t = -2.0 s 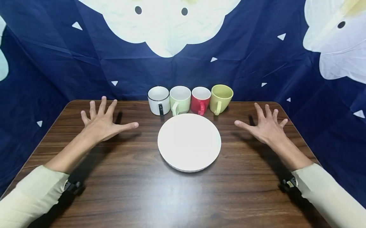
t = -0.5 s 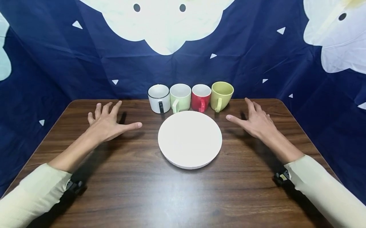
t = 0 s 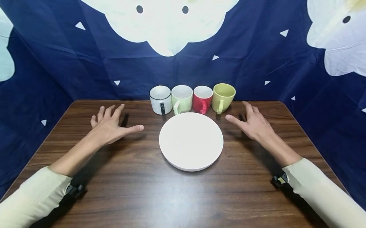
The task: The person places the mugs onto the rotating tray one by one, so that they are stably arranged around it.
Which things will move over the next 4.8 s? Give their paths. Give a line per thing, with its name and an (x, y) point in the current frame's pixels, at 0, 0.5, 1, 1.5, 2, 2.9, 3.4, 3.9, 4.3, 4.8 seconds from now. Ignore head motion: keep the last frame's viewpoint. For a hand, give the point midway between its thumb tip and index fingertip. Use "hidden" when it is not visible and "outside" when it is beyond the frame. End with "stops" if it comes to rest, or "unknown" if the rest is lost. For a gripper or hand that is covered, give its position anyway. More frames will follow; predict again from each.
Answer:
left hand: (126, 114) (132, 116) (139, 120) (150, 125) (156, 131) (162, 138) stops
right hand: (232, 107) (231, 109) (228, 109) (222, 110) (220, 109) (214, 107) (212, 105) (221, 106) (228, 107) (234, 108)

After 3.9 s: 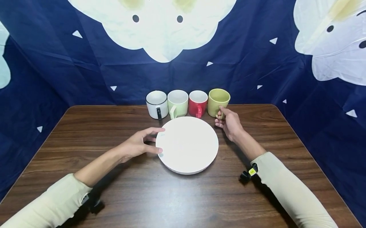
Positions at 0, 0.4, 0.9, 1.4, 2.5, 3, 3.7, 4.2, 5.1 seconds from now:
yellow-green mug: (218, 103) (219, 103) (222, 105) (224, 107) (226, 112) (224, 112) (221, 112) (218, 114) (209, 115)
right hand: (216, 110) (222, 110) (228, 111) (231, 114) (237, 121) (237, 122) (234, 122) (232, 124) (221, 123)

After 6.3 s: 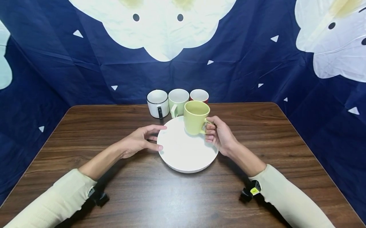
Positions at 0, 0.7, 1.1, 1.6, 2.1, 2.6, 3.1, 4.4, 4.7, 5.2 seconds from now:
yellow-green mug: (196, 117) (193, 118) (192, 120) (190, 126) (189, 133) (187, 140) (186, 149) (190, 151) stops
right hand: (206, 123) (204, 123) (203, 126) (204, 133) (204, 138) (204, 145) (202, 153) (206, 160) stops

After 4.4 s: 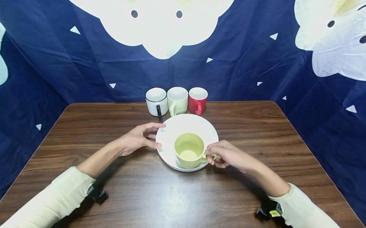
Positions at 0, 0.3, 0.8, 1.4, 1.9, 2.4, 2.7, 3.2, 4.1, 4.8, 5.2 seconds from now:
left hand: (158, 137) (158, 137) (158, 136) (158, 136) (158, 136) (158, 135) (157, 135) (158, 134) (158, 130) (158, 127) (158, 126)
right hand: (205, 158) (203, 159) (202, 159) (207, 143) (208, 134) (207, 132) (208, 130) (207, 127) (207, 123) (207, 120) (205, 118)

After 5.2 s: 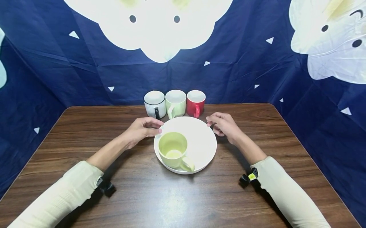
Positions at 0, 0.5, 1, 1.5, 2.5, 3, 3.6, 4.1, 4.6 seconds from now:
left hand: (157, 128) (156, 128) (155, 129) (156, 128) (159, 124) (159, 124) (153, 129) (150, 140) (151, 146)
right hand: (203, 120) (200, 116) (200, 114) (197, 112) (194, 113) (193, 113) stops

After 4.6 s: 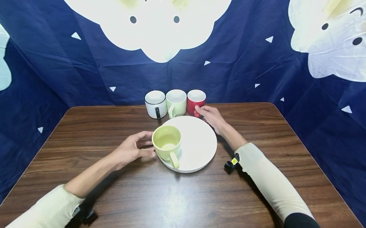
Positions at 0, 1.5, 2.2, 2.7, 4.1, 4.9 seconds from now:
red mug: (196, 103) (195, 102) (200, 103) (200, 103) (204, 105) (210, 105)
left hand: (152, 145) (155, 143) (153, 139) (152, 135) (154, 129) (149, 131)
right hand: (191, 111) (196, 110) (201, 110) (203, 110) (210, 109) (218, 111)

